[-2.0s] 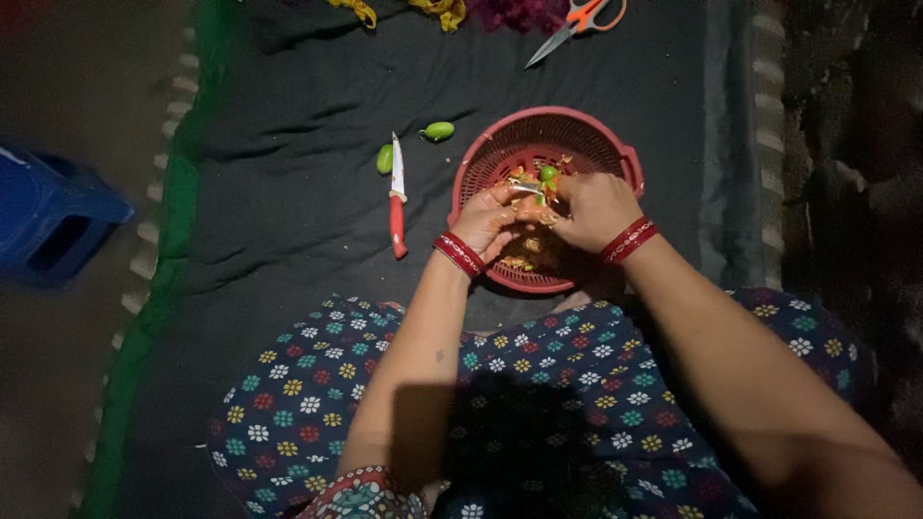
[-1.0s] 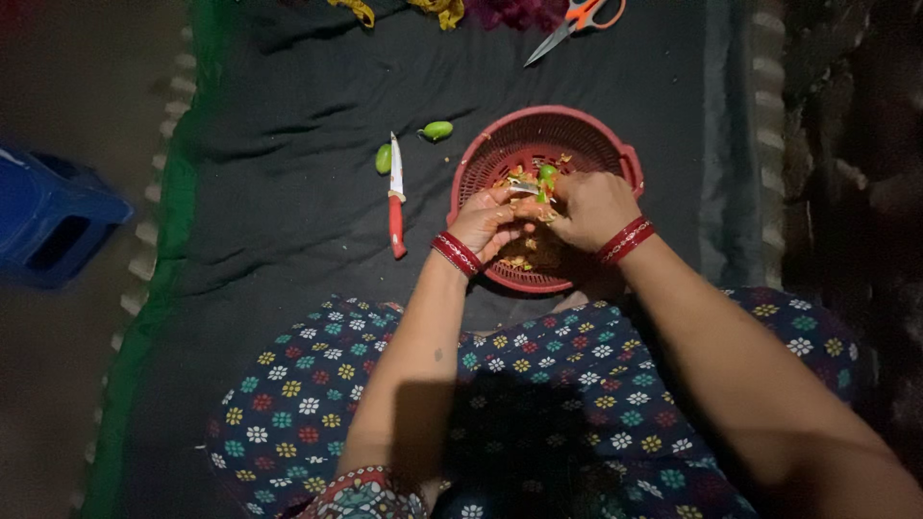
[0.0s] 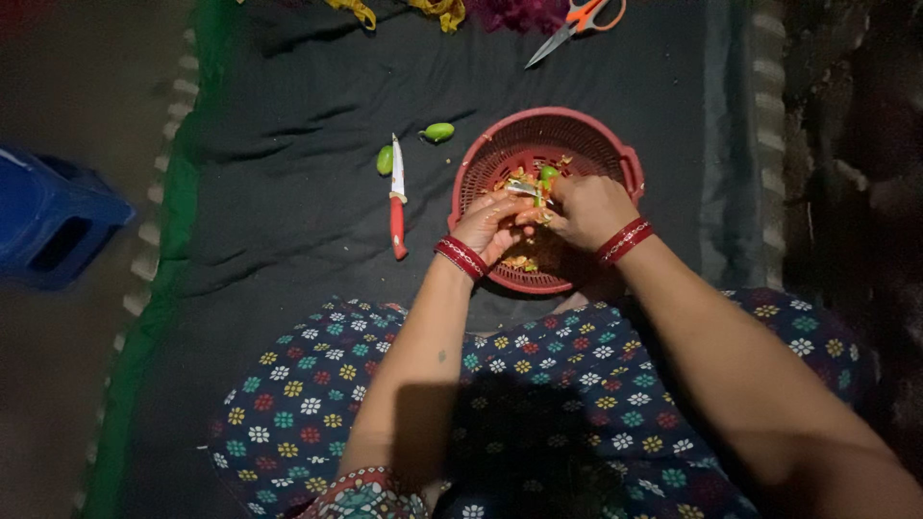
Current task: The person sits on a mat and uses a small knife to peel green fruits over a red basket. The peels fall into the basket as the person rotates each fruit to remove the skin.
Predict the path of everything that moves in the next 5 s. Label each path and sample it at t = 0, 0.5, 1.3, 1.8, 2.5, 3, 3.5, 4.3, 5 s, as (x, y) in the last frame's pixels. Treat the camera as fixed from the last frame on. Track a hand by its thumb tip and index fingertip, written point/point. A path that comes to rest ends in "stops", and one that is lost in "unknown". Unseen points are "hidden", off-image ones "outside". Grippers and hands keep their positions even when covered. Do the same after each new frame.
small paring knife: (535, 190) (535, 201) (546, 194) (546, 181) (548, 187) (556, 179) (552, 185) (550, 181) (536, 185)
left hand: (521, 198)/(529, 199) (518, 201)/(529, 197) (518, 198)/(525, 190) (511, 205)/(520, 185) (513, 203)/(513, 186) (518, 202)/(530, 186) stops
right hand: (540, 214)/(562, 199) (546, 212)/(558, 208) (535, 211)/(564, 200) (556, 201)/(562, 192) (560, 205)/(561, 188) (562, 186)/(569, 190) (536, 201)/(550, 187) (548, 202)/(567, 184) (546, 201)/(557, 198)

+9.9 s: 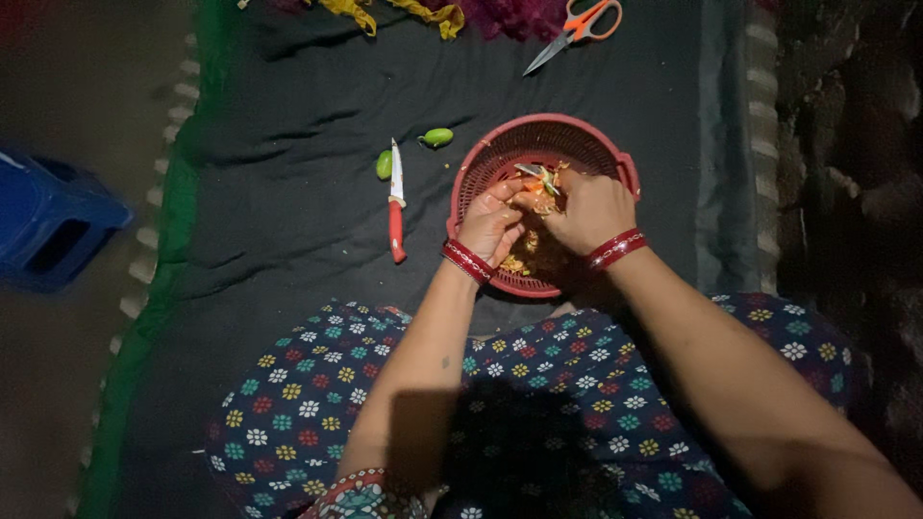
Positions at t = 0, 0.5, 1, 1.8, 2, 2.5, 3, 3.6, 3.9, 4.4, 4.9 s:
small paring knife: (542, 176) (531, 184) (546, 179) (532, 188) (546, 187) (534, 186) (535, 190) (527, 190) (547, 191) (548, 195) (545, 185)
left hand: (522, 213)/(527, 185) (521, 211)/(532, 181) (522, 213)/(527, 187) (518, 209)/(527, 188) (520, 213)/(529, 191) (520, 209)/(533, 201) (514, 202)/(527, 191) (516, 200)/(523, 189) stops

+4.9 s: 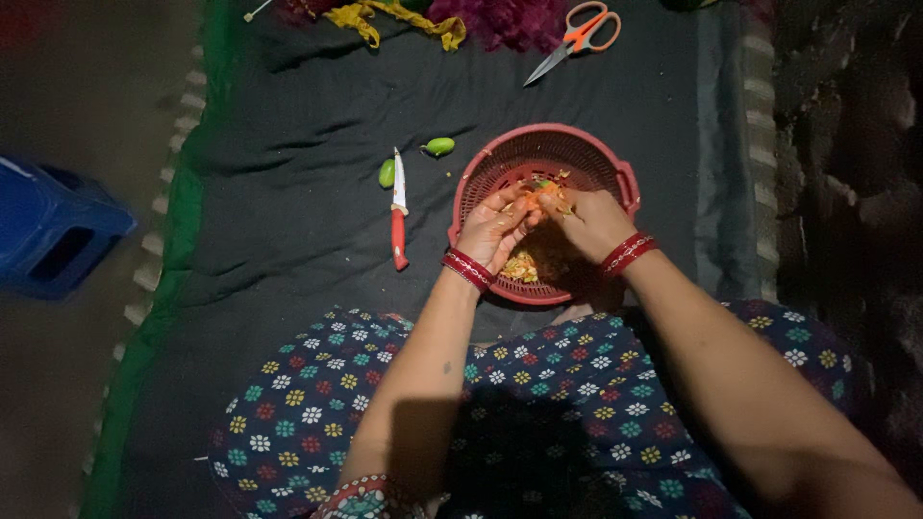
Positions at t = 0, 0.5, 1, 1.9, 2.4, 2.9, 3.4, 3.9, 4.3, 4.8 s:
small paring knife: (545, 190) (537, 191) (541, 193) (535, 193) (534, 201) (538, 194) (530, 197) (529, 198) (567, 188) (567, 176)
orange-red vegetable piece: (537, 200) (532, 200) (531, 202) (527, 203) (528, 208) (528, 205) (521, 204) (515, 206) hidden hidden
left hand: (521, 203)/(525, 189) (522, 196)/(529, 192) (520, 199)/(526, 187) (521, 201)/(528, 193) (523, 205)/(529, 194) (515, 201)/(528, 192) (517, 204)/(533, 199) (502, 207)/(514, 190) (500, 192)/(510, 178) (504, 191)/(506, 181)
right hand: (544, 199)/(551, 208) (533, 214)/(561, 203) (542, 211)/(555, 202) (532, 211)/(560, 204) (532, 212)/(551, 215) (528, 215)/(559, 205) (530, 206)/(556, 216) (556, 227)/(547, 192) (572, 194)/(575, 178) (564, 188)/(564, 168)

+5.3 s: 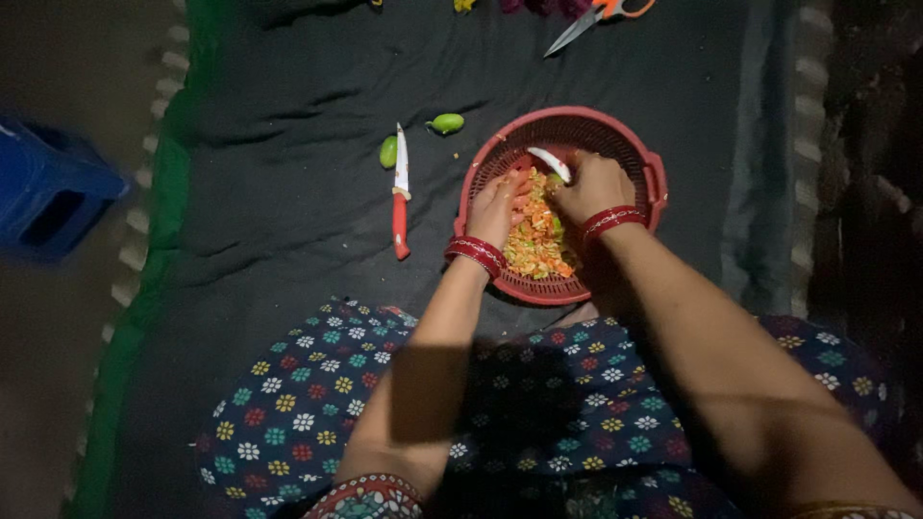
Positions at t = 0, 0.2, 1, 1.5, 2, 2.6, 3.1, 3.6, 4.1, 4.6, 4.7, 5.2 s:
small paring knife: (561, 170) (555, 178) (548, 168) (558, 194) (556, 193) (554, 183) (550, 175) (550, 168) (566, 166) (554, 186) (555, 178) (547, 177)
small green oval fruit: (555, 180) (549, 184) (524, 198) (522, 190) (511, 194) (516, 194) (534, 186) (552, 187) (521, 190) (513, 189) stops
left hand: (514, 172)/(525, 170) (514, 178)/(521, 176) (516, 193)/(523, 178) (511, 186)/(523, 177) (499, 175)/(517, 186) (506, 169)/(522, 180) (521, 175)/(535, 177) (521, 171)/(536, 175) (509, 170)/(527, 171) (501, 176)/(504, 163) (502, 169)/(518, 165) (508, 164)/(531, 175)
right hand: (556, 183)/(565, 161) (553, 189)/(552, 165) (543, 185)/(538, 187) (570, 209)/(569, 203) (562, 211)/(566, 185) (524, 211)/(545, 187) (526, 202)/(563, 197) (526, 196)/(560, 179) (559, 199)/(559, 174) (565, 191)/(556, 197) (573, 196)/(560, 185) (543, 193)/(550, 190)

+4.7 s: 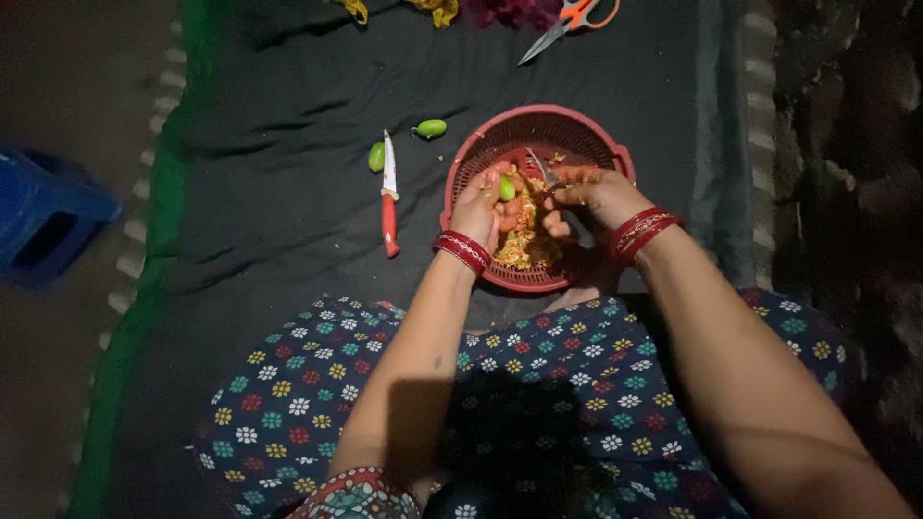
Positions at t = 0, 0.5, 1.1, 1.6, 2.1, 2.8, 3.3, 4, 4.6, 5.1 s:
small paring knife: (548, 176) (541, 174) (533, 170) (532, 170) (513, 168) (501, 192) (501, 201) hidden hidden hidden
small green oval fruit: (506, 189) (507, 187) (521, 183) (524, 181) (526, 183) (508, 209) (512, 216) (524, 204) (526, 196) (528, 190)
left hand: (495, 167)/(510, 163) (501, 163)/(524, 173) (510, 165)/(519, 175) (509, 161)/(524, 175) (499, 171)/(519, 172) (459, 161)/(509, 188) (460, 162)/(514, 174) (503, 165)/(545, 167) (520, 176)/(536, 182) (511, 173)/(527, 165)
right hand: (566, 193)/(553, 183) (537, 191)/(543, 188) (518, 197)/(550, 181) (520, 191)/(551, 191) (529, 199)/(539, 192) (524, 218)/(525, 218) (521, 236)/(527, 230) (538, 184)/(518, 200) (538, 166)/(513, 183) (545, 156)/(545, 213)

